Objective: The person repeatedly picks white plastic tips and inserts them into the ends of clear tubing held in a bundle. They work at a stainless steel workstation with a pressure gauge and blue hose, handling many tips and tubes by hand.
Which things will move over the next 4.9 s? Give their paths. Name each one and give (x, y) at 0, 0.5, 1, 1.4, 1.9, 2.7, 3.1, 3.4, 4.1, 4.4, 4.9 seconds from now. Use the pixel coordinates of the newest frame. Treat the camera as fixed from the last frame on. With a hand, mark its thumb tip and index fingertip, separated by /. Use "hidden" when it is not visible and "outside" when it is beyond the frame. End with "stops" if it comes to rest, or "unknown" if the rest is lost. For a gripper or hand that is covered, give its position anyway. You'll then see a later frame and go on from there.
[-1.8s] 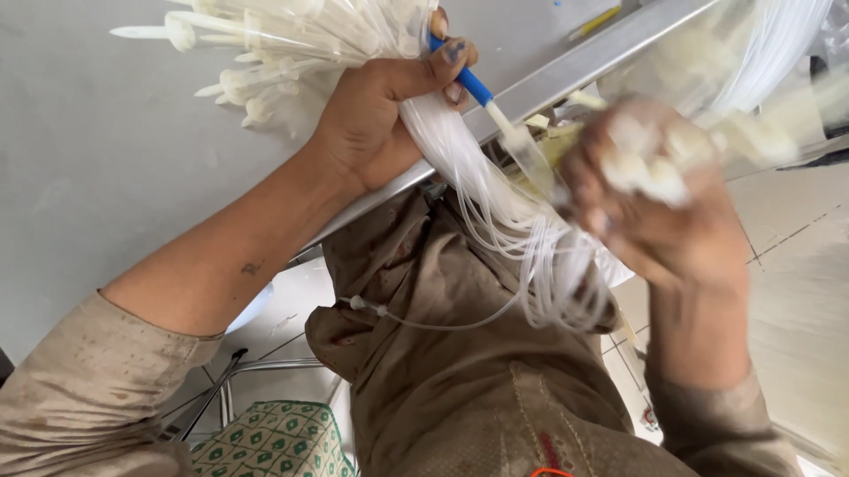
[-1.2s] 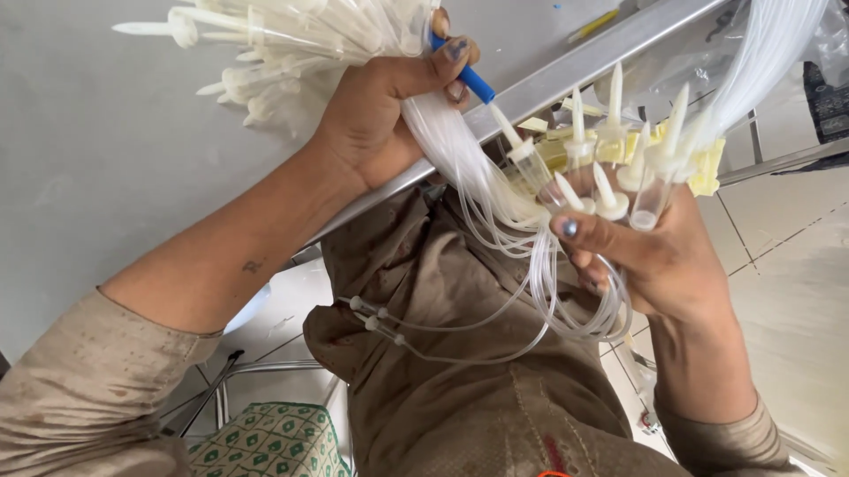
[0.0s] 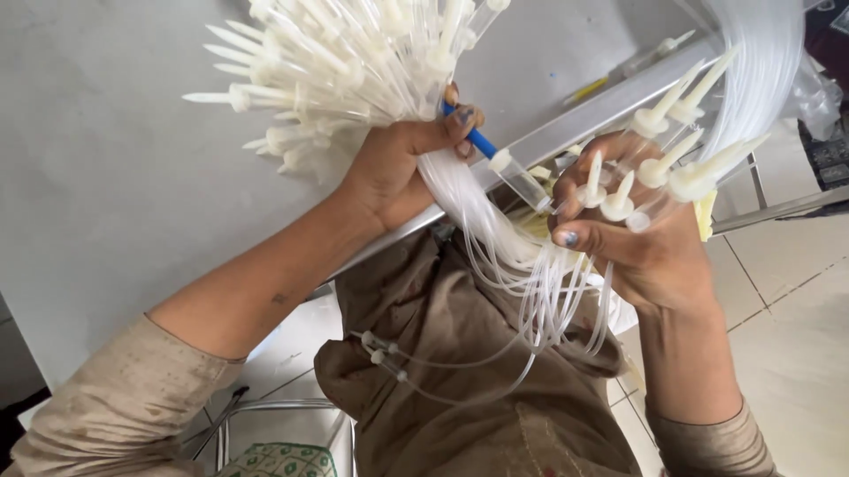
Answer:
small bunch of clear tubes with white spike tips: (643, 166) (649, 157) (595, 175) (518, 108) (621, 155) (653, 178) (677, 219) (586, 201) (622, 177) (645, 201) (614, 182)
right hand: (561, 234)/(588, 171) (547, 221)/(586, 161) (535, 233)/(540, 192) (472, 172)/(482, 151) (559, 209)/(563, 181) (555, 229)/(581, 185) (644, 292)/(596, 237) (550, 237)/(539, 211) (589, 224)/(562, 198) (601, 269)/(577, 208) (553, 227)/(565, 198)

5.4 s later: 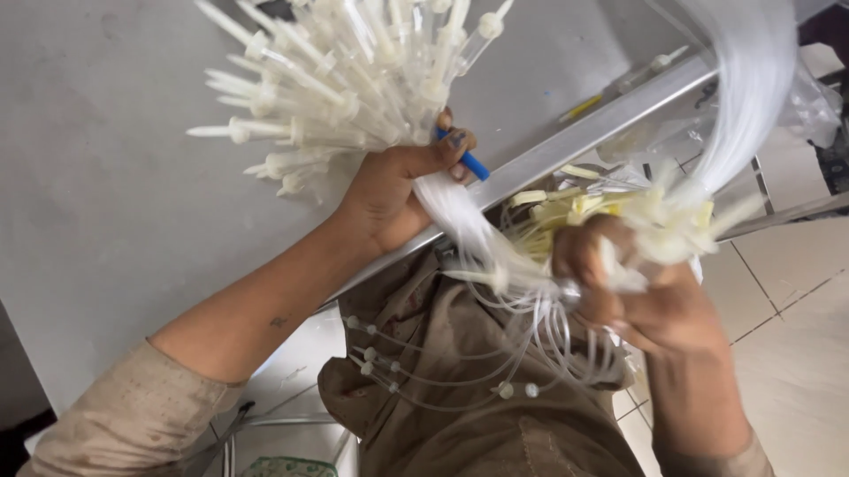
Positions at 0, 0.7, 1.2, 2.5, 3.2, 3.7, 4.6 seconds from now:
large bundle of clear tubes with white spike tips: (361, 90) (359, 85) (361, 90) (352, 88) (355, 122) (342, 108) (347, 84)
small bunch of clear tubes with white spike tips: (650, 238) (526, 127) (681, 212) (676, 259) (576, 234) (571, 161) (613, 212)
left hand: (457, 142)/(447, 127) (455, 141)/(461, 140) (463, 138)/(449, 124) (457, 140)/(450, 125) (451, 144)/(469, 144) (448, 137)/(466, 137) (453, 136)/(434, 122)
right hand: (589, 299)/(584, 272) (494, 166)/(494, 149) (608, 276)/(610, 246) (589, 282)/(589, 247) (539, 238)/(525, 214) (536, 176)/(517, 180) (539, 245)/(554, 226)

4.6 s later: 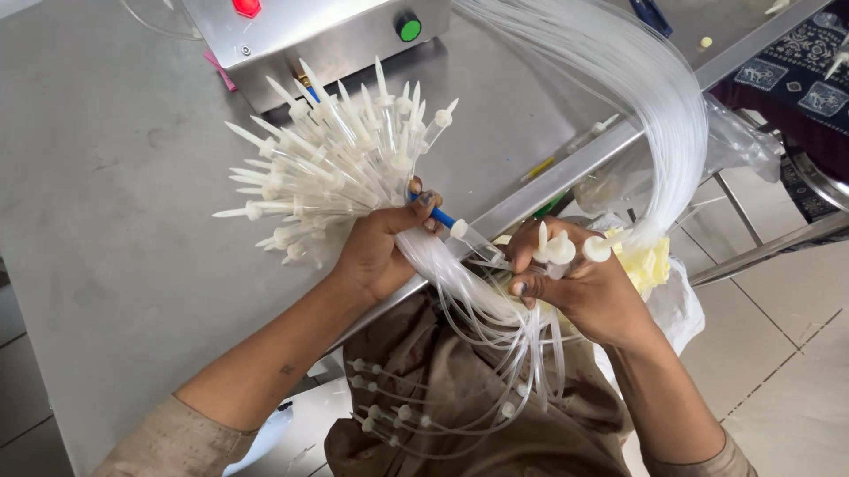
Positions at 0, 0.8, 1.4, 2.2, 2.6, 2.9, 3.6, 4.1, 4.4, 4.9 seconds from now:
large bundle of clear tubes with white spike tips: (342, 170) (341, 175) (339, 198) (332, 193) (333, 191) (337, 188) (337, 190) (333, 181) stops
blue air hose: (439, 216) (435, 222) (437, 221) (434, 223) (434, 224) (432, 227) (435, 234) (433, 234) (433, 233) (435, 225)
small bunch of clear tubes with white spike tips: (564, 252) (552, 271) (478, 212) (557, 238) (561, 239) (537, 255) (529, 308) (488, 268) (500, 279) (546, 253)
left hand: (430, 202)/(414, 193) (421, 210)/(413, 197) (418, 208)/(430, 211) (421, 208)/(424, 207) (418, 208)/(411, 198) (418, 211)/(410, 201) (418, 216)/(420, 206) (419, 215)/(414, 202) stops
right hand: (508, 285)/(518, 268) (516, 291)/(486, 267) (468, 220)/(452, 222) (511, 282)/(521, 275) (508, 275)/(515, 264) (502, 289)/(502, 286) (514, 314)/(502, 295) (469, 269)/(483, 241) (484, 277)/(496, 255) (530, 279)/(527, 276)

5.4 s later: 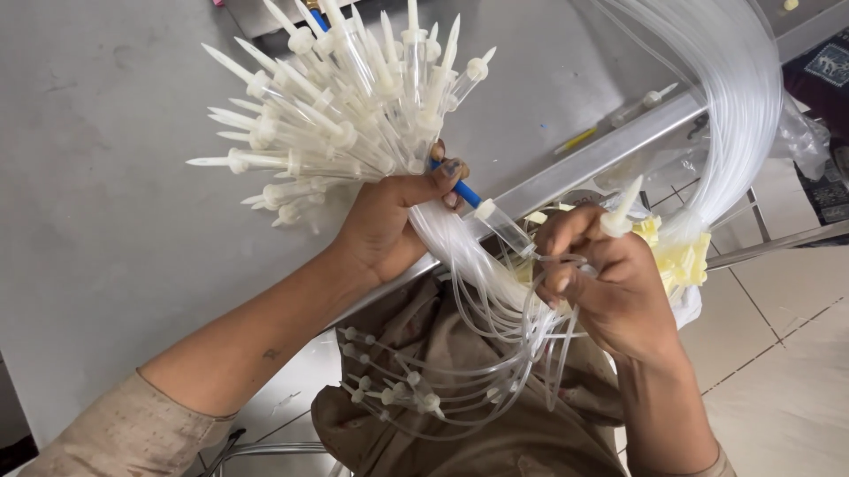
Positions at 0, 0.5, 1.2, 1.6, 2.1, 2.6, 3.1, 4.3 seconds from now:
large bundle of clear tubes with white spike tips: (352, 117) (343, 122) (348, 121) (346, 122) (350, 118) (348, 118) (422, 234) (437, 255)
blue air hose: (464, 192) (461, 198) (458, 187) (454, 184) (462, 183) (458, 183) (330, 64) (345, 87)
small bunch of clear tubes with white spike tips: (604, 236) (620, 284) (493, 216) (513, 230) (509, 226) (503, 231) hidden hidden
left hand: (452, 177)/(437, 159) (447, 179)/(435, 162) (449, 170)/(438, 156) (447, 170)/(430, 156) (451, 172)/(435, 156) (448, 169)/(435, 153) (487, 286)/(490, 285) (556, 300)/(569, 304)
right hand: (550, 272)/(556, 251) (583, 307)/(581, 313) (483, 191)/(482, 216) (560, 271)/(552, 311) (552, 258)/(560, 246) (533, 250)/(539, 257) (546, 351)/(525, 265) (619, 290)/(669, 201)

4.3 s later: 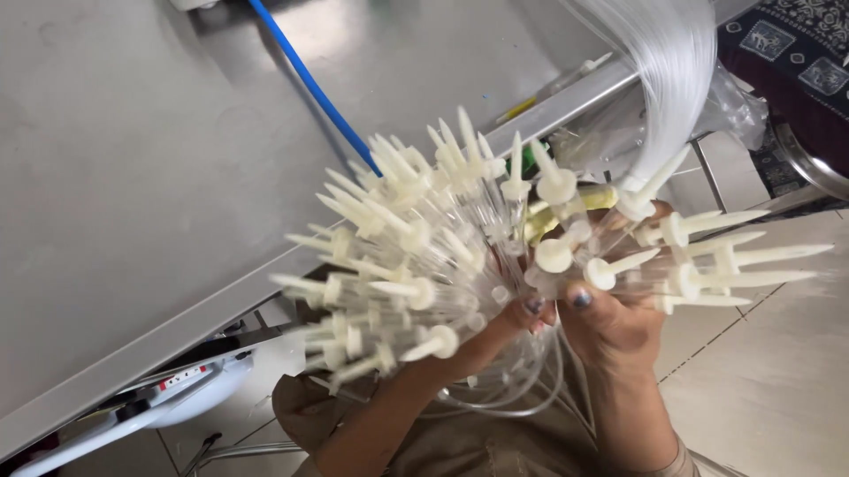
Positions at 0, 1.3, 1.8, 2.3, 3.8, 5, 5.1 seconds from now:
large bundle of clear tubes with white spike tips: (411, 258) (252, 277) (245, 237) (270, 144) (303, 138) (307, 127) (308, 131)
blue air hose: (316, 90) (336, 100) (336, 100) (367, 83) (430, 194) stops
medium bunch of clear tubes with white spike tips: (624, 252) (809, 300) hidden hidden (548, 159) (543, 244) (558, 234)
left hand: (528, 302)/(541, 305) (380, 279)/(393, 275) (295, 211)/(305, 214) (379, 128)/(375, 108) (423, 183)/(413, 160) (417, 163)/(407, 155) (416, 165)/(408, 155)
right hand: (579, 289)/(628, 201) outside unknown

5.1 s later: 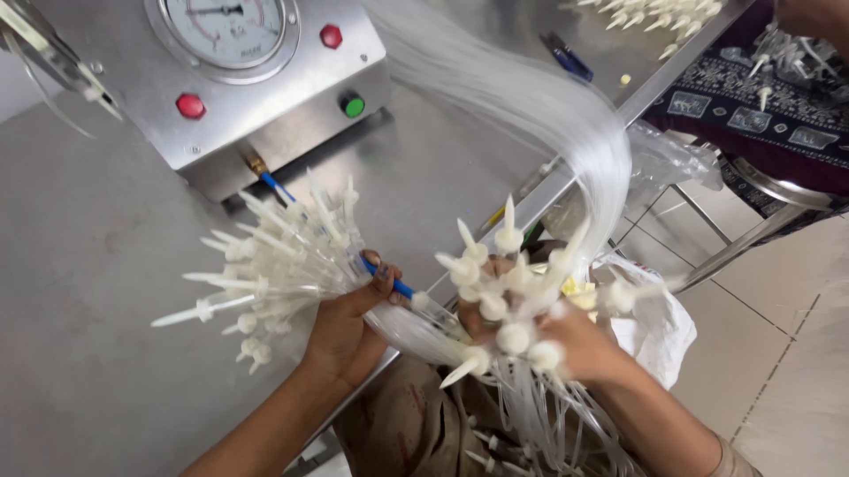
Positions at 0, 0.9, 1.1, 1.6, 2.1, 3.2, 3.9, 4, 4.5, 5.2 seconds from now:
medium bunch of clear tubes with white spike tips: (517, 298) (464, 240) (520, 257) (533, 270) (525, 263) (464, 229) (539, 274) (538, 274) (532, 273) (503, 294)
right hand: (493, 345)/(475, 314) (444, 277)/(431, 279) (490, 319)/(476, 307) (471, 345)/(473, 304) (463, 328)/(464, 296) (435, 268)/(433, 284) (481, 334)/(476, 296) (475, 335)/(478, 308) (468, 330)/(473, 316) (468, 341)/(469, 363)

